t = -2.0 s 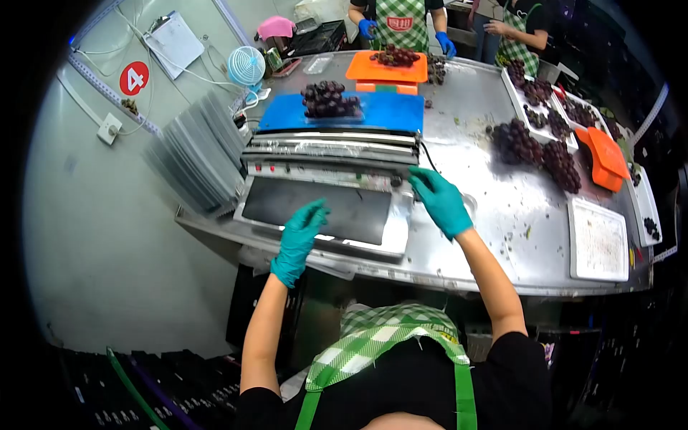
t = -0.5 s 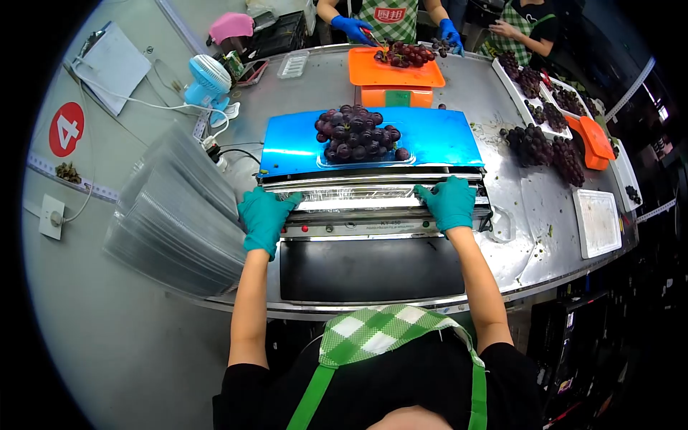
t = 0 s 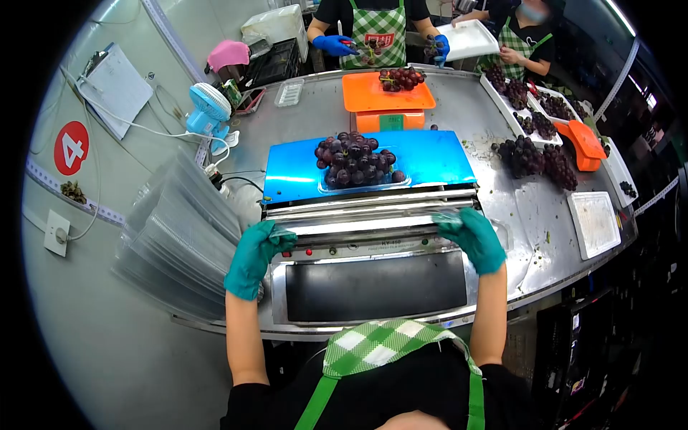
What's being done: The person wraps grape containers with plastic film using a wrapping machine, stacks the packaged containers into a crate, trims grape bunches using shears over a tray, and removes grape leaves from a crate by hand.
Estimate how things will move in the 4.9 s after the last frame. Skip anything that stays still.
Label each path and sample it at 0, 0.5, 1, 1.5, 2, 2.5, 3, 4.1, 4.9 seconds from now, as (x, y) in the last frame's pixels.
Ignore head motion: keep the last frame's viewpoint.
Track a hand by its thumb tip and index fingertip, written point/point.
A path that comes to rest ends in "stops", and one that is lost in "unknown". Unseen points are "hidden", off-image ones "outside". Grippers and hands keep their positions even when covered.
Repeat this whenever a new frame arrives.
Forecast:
clear tray of dark grapes: (358, 163) (358, 163) (358, 163) (354, 188) (358, 275) (322, 286) (251, 351) (271, 323) (370, 275)
clear clamshell box with purple label: hidden hidden hidden hidden hidden hidden hidden (357, 258) (395, 258)
sheet of plastic wrap: (363, 224) (355, 97) (362, 162) (360, 174) (363, 252) (324, 283) (235, 356) (284, 328) (391, 276)
left hand: (271, 224)/(282, 227) (283, 99)/(286, 93) (315, 162)/(321, 164) (312, 164)/(325, 164) (304, 258)/(315, 247) (268, 298)/(292, 276) (224, 368)/(225, 342) (288, 325)/(236, 315) (310, 269)/(316, 256)
right hand: (466, 213)/(458, 216) (426, 88)/(424, 83) (406, 152)/(409, 161) (404, 154)/(403, 172) (408, 229)/(397, 234) (355, 235)/(323, 248) (134, 249)/(131, 241) (402, 292)/(400, 290) (432, 269)/(437, 239)

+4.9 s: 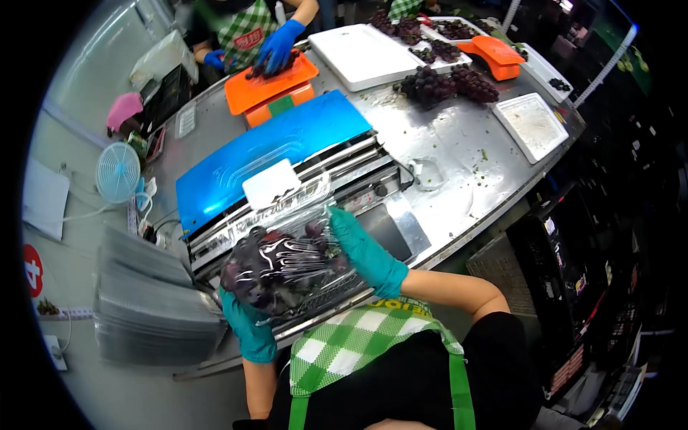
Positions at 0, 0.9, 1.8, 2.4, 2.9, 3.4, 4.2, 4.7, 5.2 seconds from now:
clear tray of dark grapes: (285, 267) (303, 270) (308, 268) (308, 268) (317, 264) (444, 222) (582, 235) (567, 252) hidden
clear clamshell box with purple label: (296, 242) (293, 247) (290, 257) (306, 269) (319, 261) (452, 225) (585, 235) (569, 251) (572, 251)
left hand: (229, 284)/(232, 268) (256, 282)/(261, 276) (272, 315)/(269, 310) (287, 323)/(295, 323) (299, 318)/(302, 319) (411, 272)/(418, 269) (549, 243)/(554, 230) (548, 241)/(549, 231) (560, 222)/(563, 207)
right hand: (338, 237)/(328, 205) (319, 245)/(344, 220) (302, 206)/(303, 178) (344, 242)/(325, 200) (382, 260)/(385, 266) (501, 267)/(482, 252) (588, 256)/(582, 244) (576, 263)/(573, 257) (578, 207)/(581, 207)

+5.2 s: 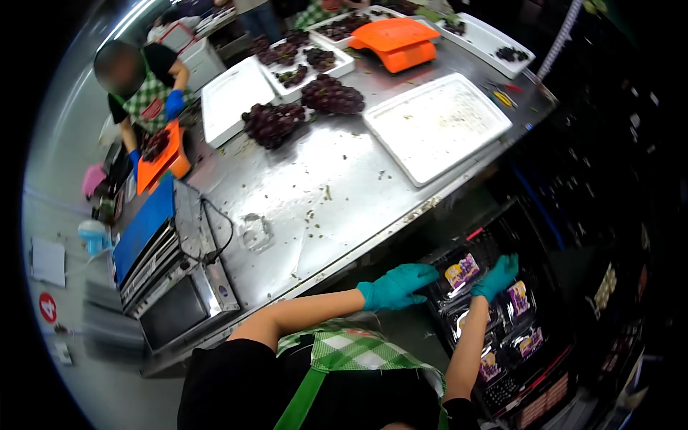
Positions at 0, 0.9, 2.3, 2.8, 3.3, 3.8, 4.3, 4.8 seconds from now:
left hand: (423, 299)/(437, 273) (264, 270)/(259, 253) (473, 368)/(484, 359) (400, 421)/(391, 416) outside (339, 414)/(328, 412) (340, 406)/(327, 406) (340, 406)/(327, 405)
right hand: (503, 256)/(514, 252) (314, 242)/(318, 229) outside (494, 410)/(496, 404) (403, 384)/(403, 380) (393, 373)/(387, 368) (382, 364)/(377, 365) (377, 364)/(376, 362)

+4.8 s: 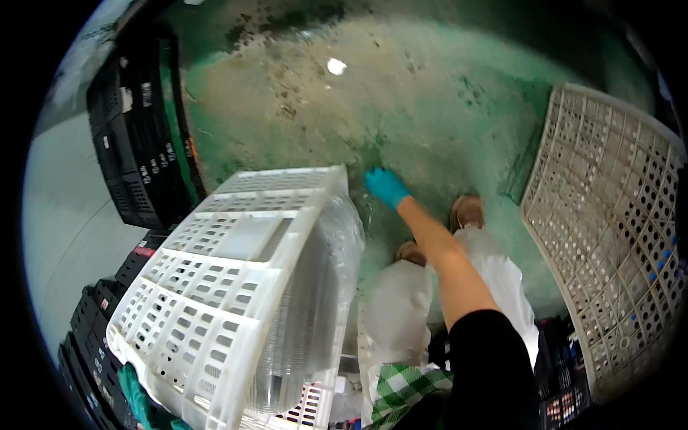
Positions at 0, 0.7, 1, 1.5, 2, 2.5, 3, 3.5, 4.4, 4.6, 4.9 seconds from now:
left hand: (178, 415)/(129, 372) (171, 413)/(146, 397) unknown
right hand: (372, 182)/(373, 177) outside unknown

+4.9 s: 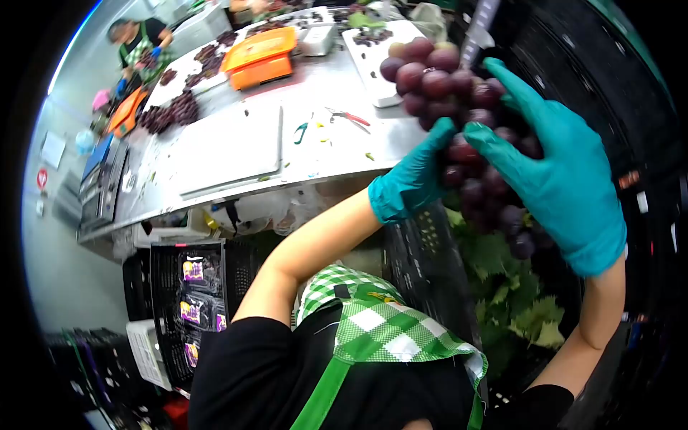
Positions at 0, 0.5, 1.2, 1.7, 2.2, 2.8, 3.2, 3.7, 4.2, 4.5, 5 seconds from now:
large bunch of purple grapes: (468, 140) (210, 162) (198, 152) (205, 139) (196, 119) (206, 145) (199, 148) (200, 149) (202, 149) (197, 151) (196, 146)
red-handled pruning shears: (349, 117) (349, 117) (347, 118) (335, 106) (238, 120) (247, 128) (250, 118) (238, 104) (239, 115) (263, 123) (235, 105)
left hand: (444, 117)/(483, 123) (179, 160)/(192, 145) (181, 137)/(191, 128) (191, 130)/(198, 123) (187, 93)/(204, 81) (193, 134)/(197, 127) (188, 133)/(193, 126) (188, 133)/(195, 127) (202, 128)/(203, 127) (188, 133)/(192, 130) (186, 128)/(189, 125)
right hand: (488, 146)/(493, 75) (259, 108)/(274, 99) (317, 129)/(349, 103) (323, 111)/(326, 95) (230, 115)/(239, 106) (245, 121)/(250, 114) (249, 110)/(247, 97) (248, 86)/(233, 70) (229, 113)/(234, 99) (263, 120)/(265, 106) (244, 86)/(233, 78)

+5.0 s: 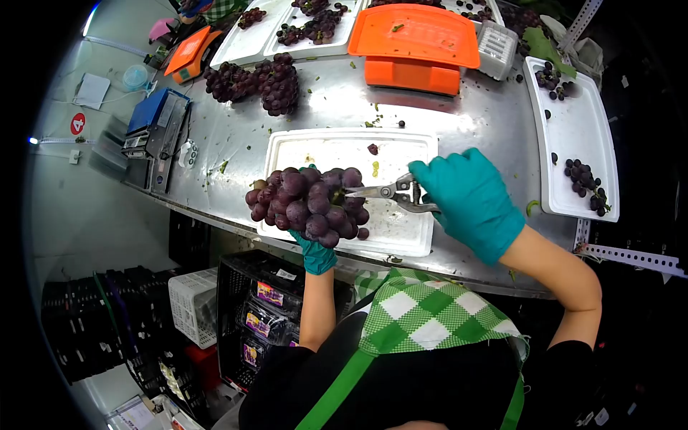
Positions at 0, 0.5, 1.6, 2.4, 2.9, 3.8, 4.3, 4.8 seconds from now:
large bunch of purple grapes: (308, 203) (318, 198) (311, 179) (310, 165) (315, 158) (333, 170) (317, 170) (311, 191)
red-handled pruning shears: (400, 192) (402, 185) (414, 204) (419, 186) (417, 175) (417, 179) (440, 193) (436, 204)
left hand: (302, 202)/(303, 185) (286, 203)/(302, 176) (288, 192)/(300, 170) (293, 175)/(297, 158) (299, 168)/(301, 152) (322, 174)/(315, 160) (287, 183)/(303, 160) (294, 189)/(291, 167)
right hand: (438, 197)/(422, 173) (429, 188)/(423, 174) (422, 232)/(430, 201) (429, 212)/(436, 204) (444, 199)/(435, 162) (440, 177)/(442, 172) (446, 221)/(450, 183) (437, 233)/(439, 193)

